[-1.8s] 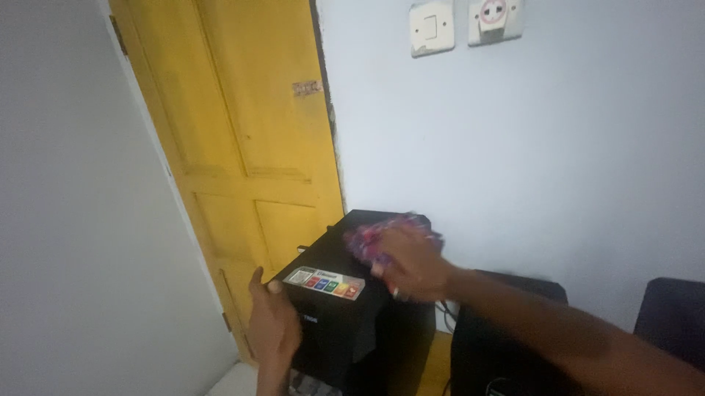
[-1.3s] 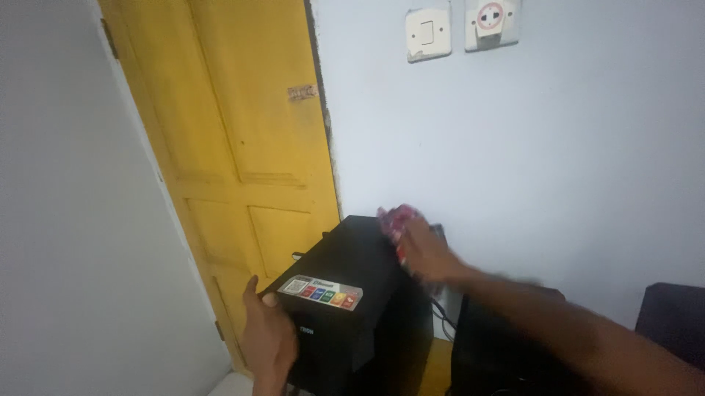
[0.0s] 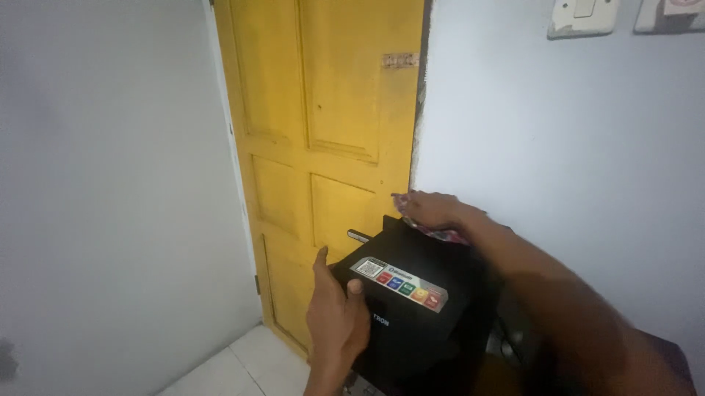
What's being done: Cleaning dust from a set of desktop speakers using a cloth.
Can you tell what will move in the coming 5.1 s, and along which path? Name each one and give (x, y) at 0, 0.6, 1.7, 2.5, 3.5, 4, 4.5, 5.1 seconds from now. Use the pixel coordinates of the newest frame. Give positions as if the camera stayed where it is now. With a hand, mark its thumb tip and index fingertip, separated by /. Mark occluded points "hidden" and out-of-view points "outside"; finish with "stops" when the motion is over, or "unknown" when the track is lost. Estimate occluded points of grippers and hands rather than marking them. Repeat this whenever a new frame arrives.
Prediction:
red and purple plaid cloth: (427, 222) (432, 215) (391, 279) (459, 280) (399, 263) (451, 220) (413, 249) (401, 258)
left hand: (356, 274)/(323, 250) (359, 287)/(314, 252) (301, 304)/(296, 257) (300, 292)/(296, 254) (330, 282)/(304, 254) (337, 279)/(307, 253) (334, 282)/(303, 252) (336, 275)/(309, 254)
right hand: (399, 208)/(403, 203) (407, 207)/(412, 206) (408, 303)/(389, 287) (481, 304)/(459, 293) (387, 278)/(371, 257) (416, 226)/(408, 214) (403, 269)/(395, 267) (395, 288)/(379, 267)

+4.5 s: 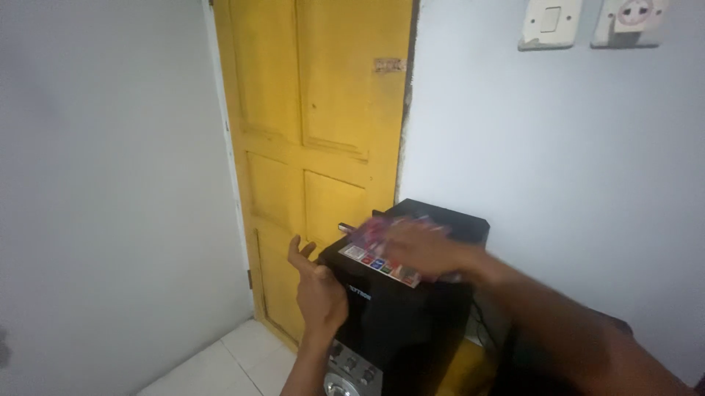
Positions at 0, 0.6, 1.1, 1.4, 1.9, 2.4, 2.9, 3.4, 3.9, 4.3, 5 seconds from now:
red and purple plaid cloth: (397, 236) (385, 244) (431, 211) (388, 221) (388, 265) (375, 270) (602, 351) (690, 379) outside outside outside
left hand: (324, 260)/(296, 237) (326, 255)/(302, 239) (336, 256)/(302, 238) (332, 260)/(301, 237) (416, 283)/(365, 241) (407, 308)/(361, 271) (613, 384)/(597, 341) outside outside outside outside
right hand: (387, 253)/(381, 253) (379, 269)/(365, 252) (412, 210)/(406, 204) (361, 239)/(350, 223) (404, 252)/(389, 231) (444, 244)/(429, 236) (631, 287)/(604, 281) outside outside outside outside

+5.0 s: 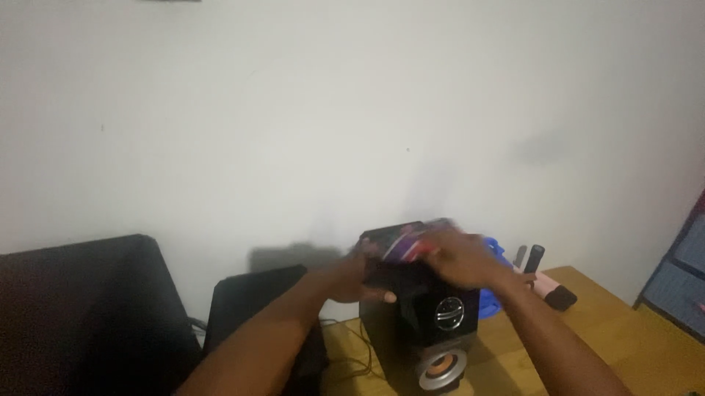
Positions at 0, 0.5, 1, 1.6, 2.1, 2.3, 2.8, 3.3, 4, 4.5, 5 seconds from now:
red and purple plaid cloth: (405, 242) (466, 267) (456, 299) (419, 352) (426, 365) (455, 364) (451, 368) outside outside (476, 376) (424, 385)
left hand: (390, 301)/(387, 261) (395, 314)/(400, 255) (399, 316)/(401, 250) (403, 315)/(404, 252) (403, 316)/(404, 253) (406, 322)/(412, 257) stops
right hand: (421, 260)/(402, 243) (450, 305)/(449, 271) (463, 336)/(468, 304) (434, 391)/(428, 348) outside/(438, 357) (466, 389)/(470, 356) (468, 388)/(469, 350) (489, 367)/(476, 357) (460, 392)/outside outside/(467, 375) outside/(421, 382)

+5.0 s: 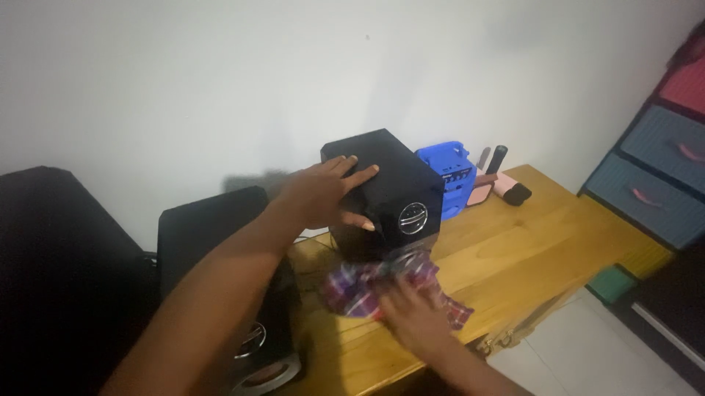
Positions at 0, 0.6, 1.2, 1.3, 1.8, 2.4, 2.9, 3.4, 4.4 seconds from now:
red and purple plaid cloth: (386, 288) (437, 305) (435, 271) (434, 275) (456, 273) (474, 170) (498, 186) (371, 246) (391, 229)
small black speaker: (386, 207) (386, 207) (383, 214) (385, 212) (389, 214) (391, 225) (404, 236) (412, 233) (417, 238)
left hand: (369, 235)/(376, 167) (370, 217)/(364, 157) (356, 165)/(330, 160) (357, 164)/(333, 161) (357, 160)/(324, 158) (358, 199)/(348, 159) (342, 235)/(360, 161) (351, 205)/(356, 173) (368, 222)/(371, 172)
right hand: (386, 319)/(382, 286) (401, 322)/(412, 301) (417, 276)/(424, 265) (413, 266)/(426, 252) (446, 242)/(461, 237) (472, 192)/(471, 180) (503, 204)/(505, 195) (376, 269)/(378, 246) (413, 268)/(412, 225)

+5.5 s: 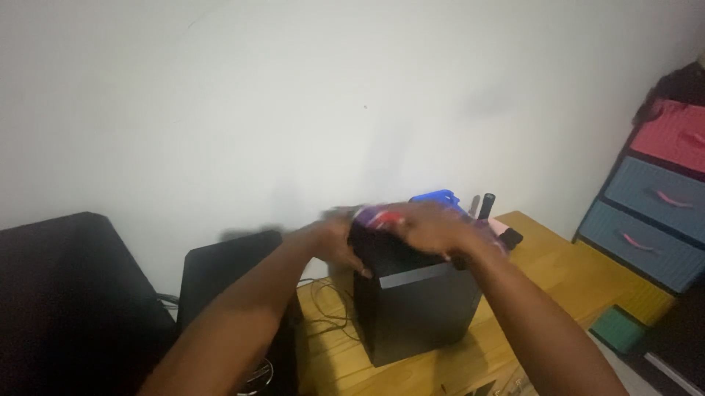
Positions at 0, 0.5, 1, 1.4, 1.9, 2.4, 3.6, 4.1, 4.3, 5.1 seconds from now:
red and purple plaid cloth: (402, 219) (417, 227) (441, 247) (417, 271) (429, 285) (398, 294) (473, 256) (461, 252) (458, 252) (433, 252)
small black speaker: (416, 286) (415, 288) (408, 288) (413, 282) (400, 277) (404, 266) (403, 271) (396, 271) (393, 273) (372, 282)
left hand: (363, 277)/(370, 255) (362, 283)/(361, 229) (380, 259)/(389, 227) (379, 251)/(386, 226) (372, 243)/(364, 215) (373, 251)/(358, 208) (367, 274)/(354, 208) (361, 276)/(347, 209) (361, 271)/(347, 212) (340, 253)/(331, 224)
right hand: (390, 225)/(375, 216) (416, 246)/(400, 232) (440, 289)/(441, 256) (415, 309)/(413, 278) (409, 310)/(412, 279) (388, 309)/(381, 283) (470, 243)/(472, 236) (458, 230)/(461, 227) (456, 231)/(457, 227) (420, 242)/(431, 230)

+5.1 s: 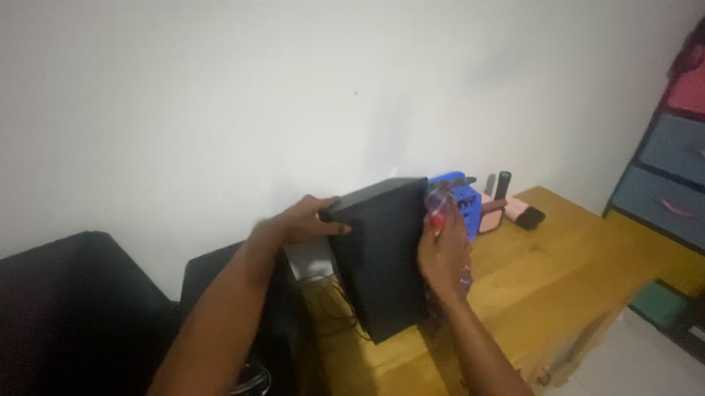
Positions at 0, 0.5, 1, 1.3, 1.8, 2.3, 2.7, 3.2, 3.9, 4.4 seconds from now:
red and purple plaid cloth: (446, 225) (419, 193) (401, 216) (427, 181) (428, 214) (446, 263) (426, 185) (441, 219) (382, 239) (391, 270)
left hand: (348, 231)/(339, 202) (347, 197)/(350, 188) (345, 204)/(350, 190) (356, 201)/(347, 192) (360, 202)/(349, 199) (364, 225)/(352, 206) (365, 225)/(350, 199) (356, 199)/(348, 200) (348, 193)/(343, 197) (347, 193)/(342, 195)
right hand: (431, 216)/(443, 203) (385, 216)/(393, 183) (387, 221)/(395, 192) (407, 209)/(414, 171) (416, 243)/(423, 207) (435, 279)/(445, 244) (418, 220)/(429, 178) (426, 249)/(443, 214) (383, 262)/(376, 223) (393, 293)/(379, 264)

